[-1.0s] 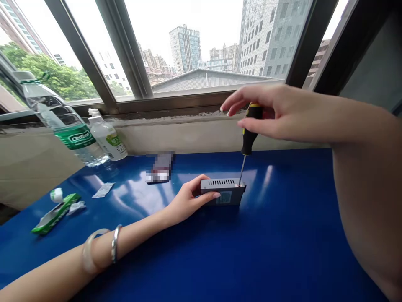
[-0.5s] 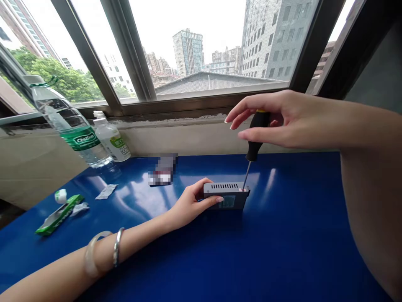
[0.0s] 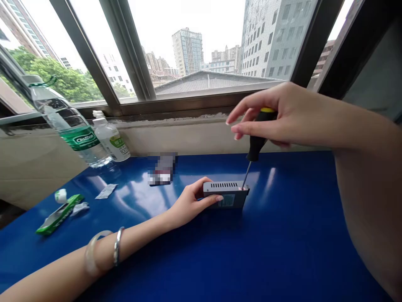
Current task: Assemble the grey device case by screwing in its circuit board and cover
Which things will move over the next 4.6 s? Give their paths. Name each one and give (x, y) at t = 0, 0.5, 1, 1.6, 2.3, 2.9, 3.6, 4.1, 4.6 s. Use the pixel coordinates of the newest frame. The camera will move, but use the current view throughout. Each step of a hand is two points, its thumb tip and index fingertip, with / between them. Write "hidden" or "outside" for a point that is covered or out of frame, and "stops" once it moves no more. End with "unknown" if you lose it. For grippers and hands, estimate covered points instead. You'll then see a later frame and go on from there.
black and yellow screwdriver: (256, 144) (251, 142) (254, 136) (232, 141) (230, 136) (222, 149) (209, 154) stops
grey vented device case: (226, 195) (226, 194) (226, 194) (225, 196) (227, 195) (227, 195) (230, 196) (236, 202) (235, 199)
left hand: (221, 198)/(216, 193) (222, 199)/(216, 194) (221, 200)/(216, 194) (213, 194)/(213, 187) (199, 181)/(201, 182) (200, 185)/(203, 185) (222, 204)/(219, 192) (226, 211)/(223, 197) (226, 208)/(223, 195)
right hand: (239, 135)/(229, 125) (239, 137)/(232, 127) (239, 120)/(239, 118) (223, 123)/(217, 118) (225, 121)/(218, 109) (212, 135)/(204, 121) (191, 137)/(194, 126) (195, 131)/(193, 123) (201, 130)/(179, 99)

